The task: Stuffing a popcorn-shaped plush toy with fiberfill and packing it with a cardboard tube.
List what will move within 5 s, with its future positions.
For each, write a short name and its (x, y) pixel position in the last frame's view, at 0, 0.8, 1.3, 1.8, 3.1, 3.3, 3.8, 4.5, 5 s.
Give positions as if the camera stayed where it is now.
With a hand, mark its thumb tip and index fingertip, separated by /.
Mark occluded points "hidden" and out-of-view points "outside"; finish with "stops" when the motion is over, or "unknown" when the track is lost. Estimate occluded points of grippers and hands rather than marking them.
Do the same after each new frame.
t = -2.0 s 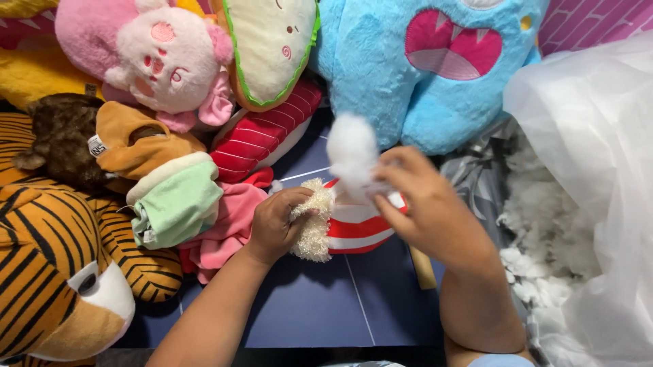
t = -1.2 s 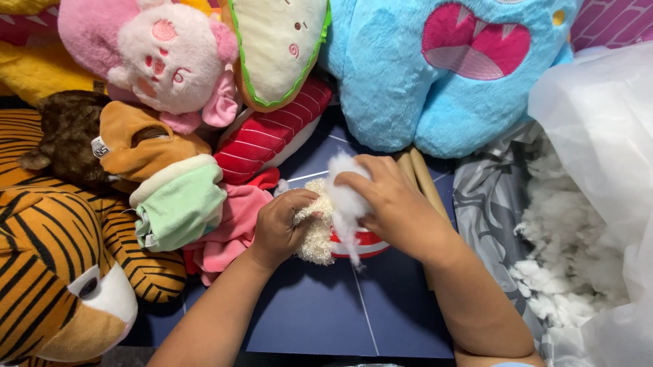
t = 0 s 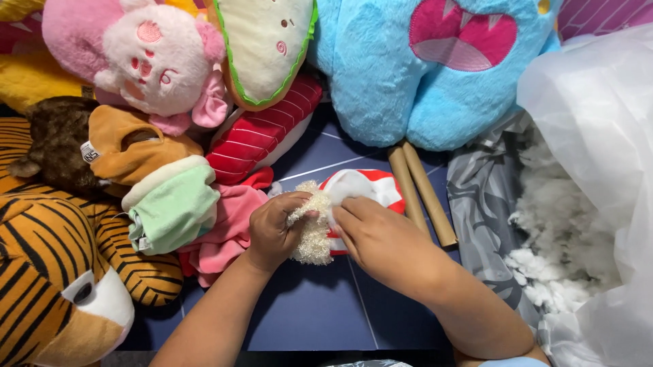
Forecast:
red and white striped popcorn plush: (345, 216) (345, 217) (345, 222) (351, 228) (352, 236) (355, 231) stops
brown cardboard tube: (410, 202) (410, 202) (410, 221) hidden (411, 194) (510, 232) (521, 232) (444, 195) (483, 195)
clump of white fiberfill: (352, 191) (352, 192) (358, 204) (358, 204) hidden hidden hidden hidden hidden
left hand: (317, 209)/(303, 206) (314, 205)/(303, 202) (312, 211)/(303, 207) (317, 222)/(307, 213) (331, 226)/(321, 219) (327, 224)/(316, 217) stops
right hand: (335, 228)/(337, 220) (359, 193)/(356, 186) (382, 179)/(390, 161) unknown

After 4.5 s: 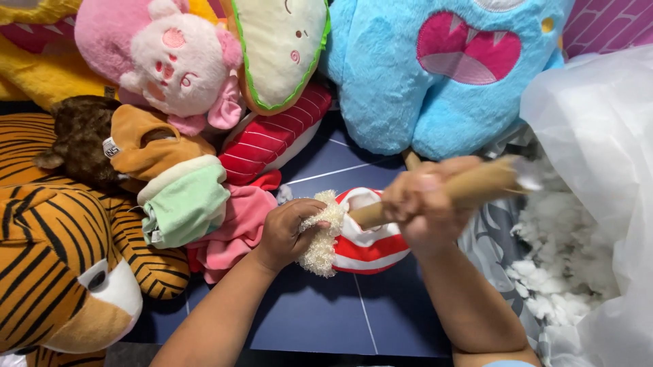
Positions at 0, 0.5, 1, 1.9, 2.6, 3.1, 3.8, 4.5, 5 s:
brown cardboard tube: (439, 194) (475, 196) (512, 218) (507, 219) (408, 188) (429, 170) (525, 230) (402, 175) (480, 200)
left hand: (330, 223)/(321, 216) (330, 224)/(320, 216) (329, 226)/(318, 216) (333, 223)/(322, 217) (337, 226)/(326, 221) (333, 229)/(323, 219) (332, 227)/(323, 217) (333, 223)/(324, 217) (339, 238)/(334, 213)
right hand: (427, 182)/(440, 182) (458, 178)/(481, 175) (507, 196)/(547, 182) (500, 194)/(525, 182) (390, 184)/(404, 187) (405, 161)/(417, 163) (528, 213)/(565, 219) (377, 172)/(387, 178) (455, 183)/(474, 186)

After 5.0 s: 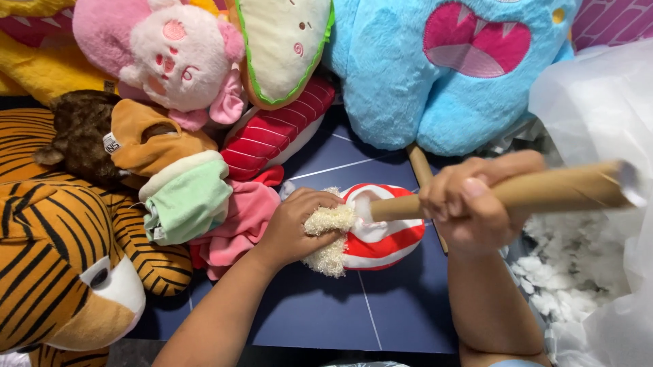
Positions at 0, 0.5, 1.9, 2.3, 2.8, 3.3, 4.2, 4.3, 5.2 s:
brown cardboard tube: (490, 196) (513, 212) (525, 223) (511, 218) (524, 220) (498, 205) (408, 172) (460, 194) (504, 214)
right hand: (464, 179)/(484, 182) (482, 198)/(506, 193) (502, 209)/(544, 188) (489, 207)/(514, 203) (493, 198)/(543, 194) (453, 202)/(482, 198) (383, 171)/(396, 184) (414, 181)/(435, 184) (485, 200)/(512, 195)

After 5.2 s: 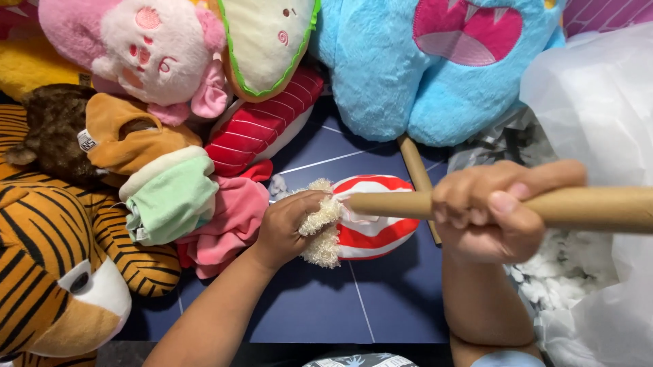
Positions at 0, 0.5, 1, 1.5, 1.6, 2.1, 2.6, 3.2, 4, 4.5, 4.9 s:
red and white striped popcorn plush: (358, 219) (362, 219) (357, 218) (354, 214) (353, 214) (355, 221) (351, 217) (347, 214) (341, 206) stops
brown cardboard tube: (500, 206) (524, 216) (451, 195) (597, 236) (621, 210) (466, 206) (440, 199) (434, 196) stops
left hand: (338, 220)/(320, 210) (336, 227)/(325, 210) (334, 221)/(324, 207) (330, 221)/(315, 208) (329, 222)/(314, 207) (332, 221)/(313, 217) (329, 218)/(310, 213) (331, 216)/(313, 209) (322, 204)/(306, 201) (327, 206)/(309, 200) (332, 223)/(313, 191)
right hand: (481, 192)/(509, 187) (484, 196)/(553, 184) (421, 192)/(447, 187) outside/(628, 216) (597, 207)/(641, 183) (452, 197)/(469, 162) (421, 174)/(426, 151) (374, 202)/(367, 191) (322, 238)/(336, 190) (333, 242)/(331, 206) (341, 214)/(325, 200)

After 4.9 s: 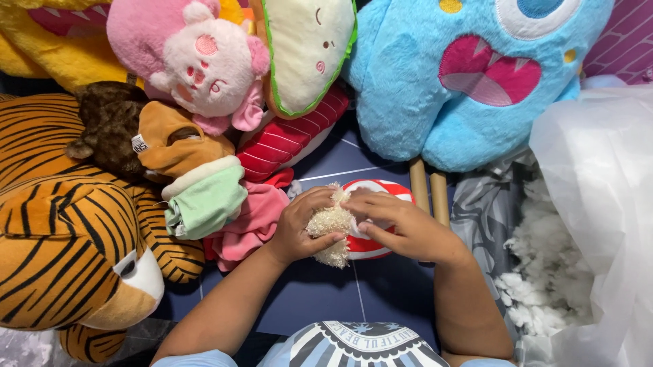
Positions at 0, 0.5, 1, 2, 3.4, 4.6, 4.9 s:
small clump of white fiberfill: hidden hidden hidden hidden (471, 185) (362, 226) (353, 210)
left hand: (347, 234)/(333, 205) (348, 235)/(342, 200) (346, 231)/(340, 193) (342, 219)/(334, 204) (342, 219)/(334, 204) (344, 223)/(339, 212) (332, 210)/(326, 205)
right hand: (357, 229)/(344, 215) (351, 233)/(345, 233) (358, 225)/(345, 218) (390, 208)/(394, 185) (467, 199)/(476, 169) (371, 226)/(358, 215) (352, 225)/(338, 201)

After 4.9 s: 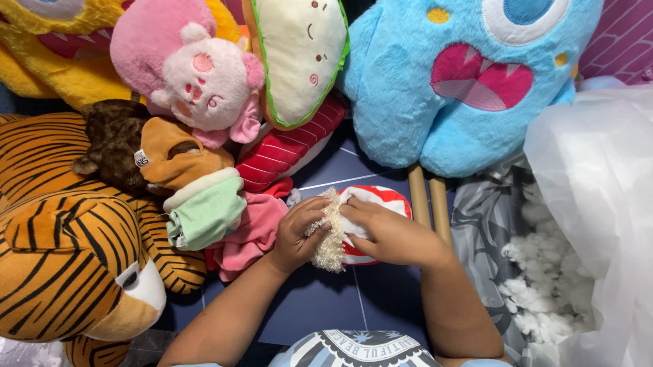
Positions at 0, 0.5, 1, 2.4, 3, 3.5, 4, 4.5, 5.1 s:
left hand: (331, 223)/(325, 218) (333, 226)/(327, 221) (333, 224)/(328, 220) (353, 261)/(335, 206) (352, 243)/(338, 211) (350, 268)/(341, 205) (347, 248)/(334, 207) (347, 242)/(335, 214) (341, 226)/(329, 218)
right hand: (351, 238)/(337, 214) (345, 226)/(340, 228) (368, 235)/(347, 229) (352, 232)/(333, 196) (352, 218)/(345, 205) (355, 234)/(334, 195) (358, 250)/(353, 228) (353, 251)/(359, 247) (356, 237)/(357, 235)

